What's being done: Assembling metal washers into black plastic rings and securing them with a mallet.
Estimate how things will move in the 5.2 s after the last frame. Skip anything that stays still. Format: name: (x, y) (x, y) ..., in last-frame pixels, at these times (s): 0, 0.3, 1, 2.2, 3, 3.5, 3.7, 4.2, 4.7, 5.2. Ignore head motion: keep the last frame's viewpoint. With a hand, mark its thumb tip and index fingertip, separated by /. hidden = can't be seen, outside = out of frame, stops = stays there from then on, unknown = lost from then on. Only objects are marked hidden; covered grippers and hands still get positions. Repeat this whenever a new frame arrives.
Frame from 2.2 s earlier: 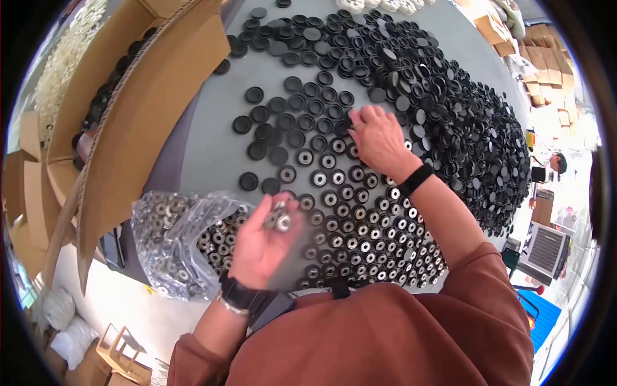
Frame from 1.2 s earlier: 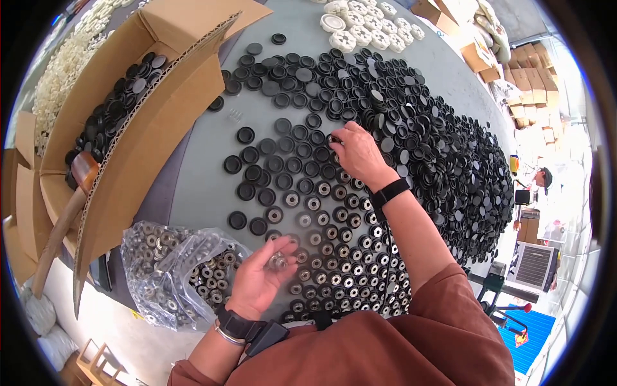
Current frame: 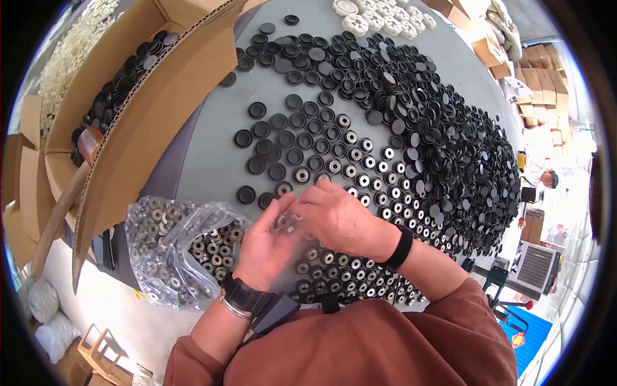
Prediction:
handful of metal washers: (286, 223) (287, 225) (283, 231) (284, 231) (283, 238) (285, 238) (285, 237) (287, 229) (287, 231) (281, 241)
metal washer: hidden (295, 212) (331, 131) stops
metal washer: hidden hidden hidden hidden (288, 226) (326, 145) (325, 144) (321, 146) stops
metal washer: hidden hidden hidden hidden hidden hidden hidden hidden (294, 223) (318, 163)
left hand: (273, 200)/(293, 193) (276, 203)/(294, 197) (275, 208)/(293, 203) (273, 210)/(293, 205) (277, 213)/(297, 204) (276, 217)/(296, 212) (277, 218)/(295, 212) (273, 210)/(297, 203) (273, 213)/(293, 206) (272, 218)/(292, 215)
right hand: (307, 224)/(299, 215) (309, 229)/(303, 219) (337, 139)/(339, 139) (343, 155)/(348, 141) (301, 237)/(290, 221) (325, 154)/(330, 143) (325, 152)/(330, 140) (318, 164)/(324, 152) (309, 233)/(299, 224) (324, 173)/(323, 165)

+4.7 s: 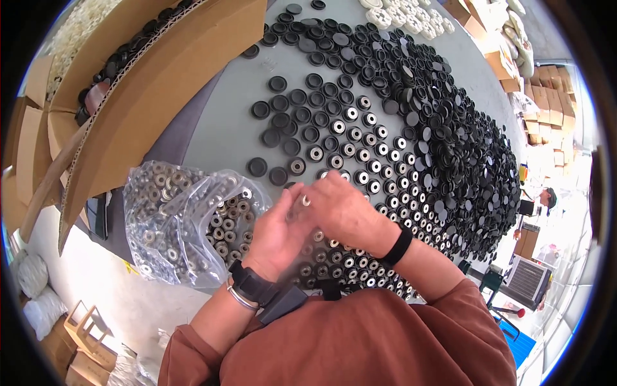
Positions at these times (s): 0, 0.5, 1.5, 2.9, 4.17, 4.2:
handful of metal washers: (296, 208) (288, 219) hidden hidden hidden hidden
handful of metal washers: hidden hidden hidden (224, 229) (235, 218) (237, 221)
metal washer: (305, 201) (332, 144) stops
metal washer: hidden hidden (290, 192) (312, 135) stops
left hand: (284, 188)/(305, 184) (281, 194)/(302, 193) (265, 192)/(301, 185) (214, 231)/(229, 222) (218, 205)/(237, 206) (220, 205)/(239, 208)
right hand: (318, 213)/(309, 203) (337, 156)/(336, 147) (304, 199)/(301, 193) (239, 228)/(234, 180) (246, 256)/(233, 245) (243, 261)/(229, 249)

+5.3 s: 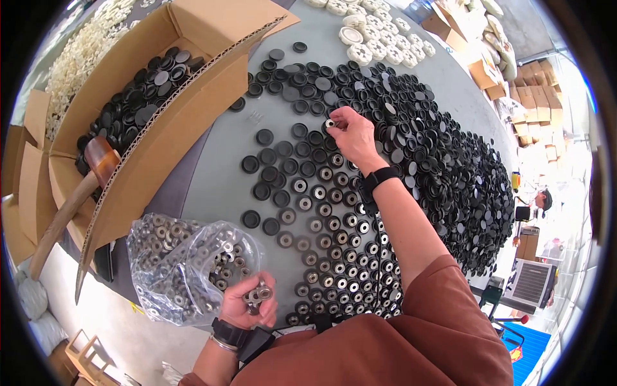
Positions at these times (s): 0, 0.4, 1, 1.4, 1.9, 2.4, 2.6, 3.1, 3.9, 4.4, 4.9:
handful of metal washers: (257, 296) (257, 294) (260, 294) (265, 276) (271, 263) (273, 271) (273, 273) (273, 272) (277, 263) (279, 270) (278, 276)
metal washer: hidden hidden hidden hidden (290, 226) (334, 143) (332, 143) stops
metal washer: hidden hidden hidden hidden hidden hidden hidden hidden (276, 254) (328, 161) (326, 153)
left hand: (251, 273)/(268, 284) (250, 272)/(267, 281) (255, 269)/(271, 279) (256, 237)/(273, 243) (265, 237)/(278, 238) (268, 248)/(280, 249) (267, 249)/(280, 250) (266, 248)/(282, 249) (267, 237)/(284, 235) (268, 240)/(286, 246) (270, 246)/(289, 253)
right hand: (330, 129)/(333, 117) (333, 129)/(336, 117) (333, 134)/(330, 131) (284, 214)/(287, 203) (291, 232)/(293, 217) (334, 150)/(335, 138) (332, 151)/(333, 140) (335, 143)/(339, 135) (286, 259)/(284, 252) (326, 167)/(333, 149) (323, 161)/(322, 144)

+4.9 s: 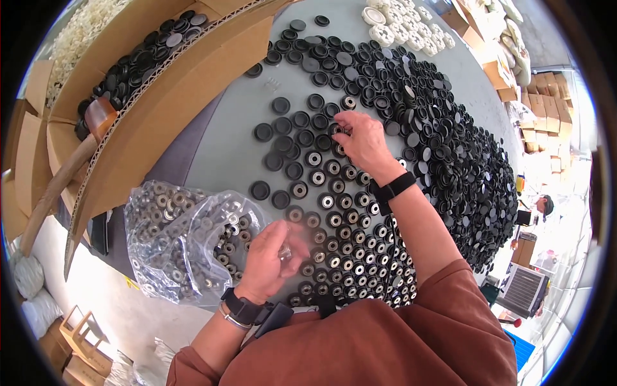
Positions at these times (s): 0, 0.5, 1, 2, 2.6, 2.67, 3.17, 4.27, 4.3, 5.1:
handful of metal washers: (284, 254) (280, 251) (270, 261) (273, 266) (274, 242) (274, 243) (275, 255) (280, 258) (280, 258) (271, 248)
metal washer: hidden hidden hidden hidden (272, 226) (271, 229) (296, 178) (315, 101) stops
left hand: (278, 221)/(298, 230) (272, 223)/(293, 230) (259, 233)/(279, 238) (264, 239)/(281, 245) (259, 211)/(284, 227) (260, 212)/(283, 232) (274, 224)/(301, 225) (278, 232)/(300, 238) (278, 232)/(300, 238) (259, 216)/(281, 210)
right hand: (338, 137)/(338, 120) (331, 152)/(338, 128) (317, 252)/(315, 245) (335, 117)/(338, 106) (290, 227)/(279, 215) (292, 231)/(279, 221) (310, 181)/(308, 170) (320, 104)/(328, 97) (319, 103)/(328, 95) (293, 242)/(286, 231)

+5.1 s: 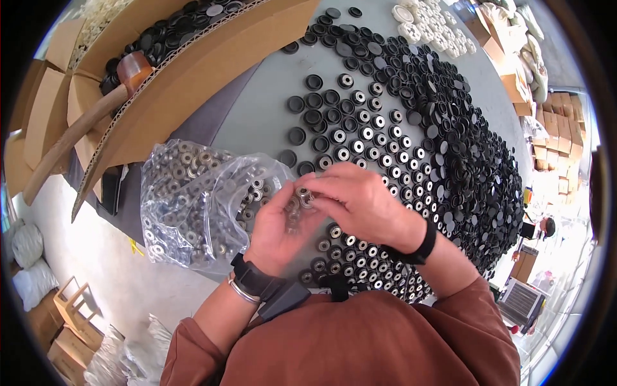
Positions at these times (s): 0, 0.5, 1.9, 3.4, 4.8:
metal washer: (305, 196) (331, 187) hidden (350, 123) (350, 123)
metal washer: hidden hidden (331, 154) (335, 137) (335, 137)
metal washer: hidden hidden hidden (291, 197) (331, 124)
right hand: (320, 206)/(314, 194) (330, 193)/(327, 178) (337, 162)/(334, 147) (313, 225)/(295, 207) (335, 134)/(337, 118)

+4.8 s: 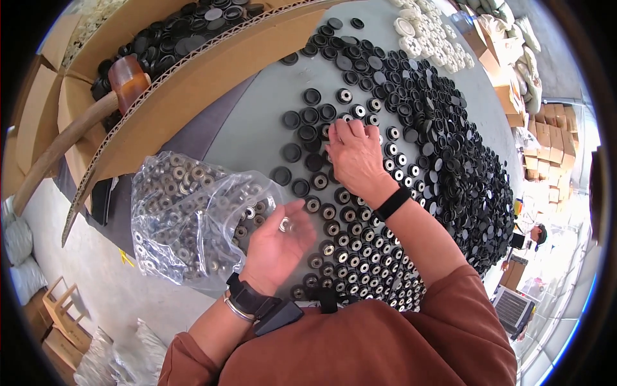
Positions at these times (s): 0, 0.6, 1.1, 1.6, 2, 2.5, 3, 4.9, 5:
handful of metal washers: hidden hidden hidden hidden hidden hidden (260, 227) (268, 255) (269, 258)
metal washer: hidden (332, 149) (330, 109) stops
metal washer: hidden (286, 222) (285, 219) (285, 216) (294, 197) (312, 114) hidden (310, 115) (310, 115)
right hand: (332, 150)/(334, 134) (329, 157)/(334, 144) (329, 120)/(334, 108) (325, 138)/(326, 122) (309, 203)/(309, 194) (319, 120)/(322, 113) (313, 130)/(320, 122) (273, 230)/(263, 218) (280, 234)/(269, 223)

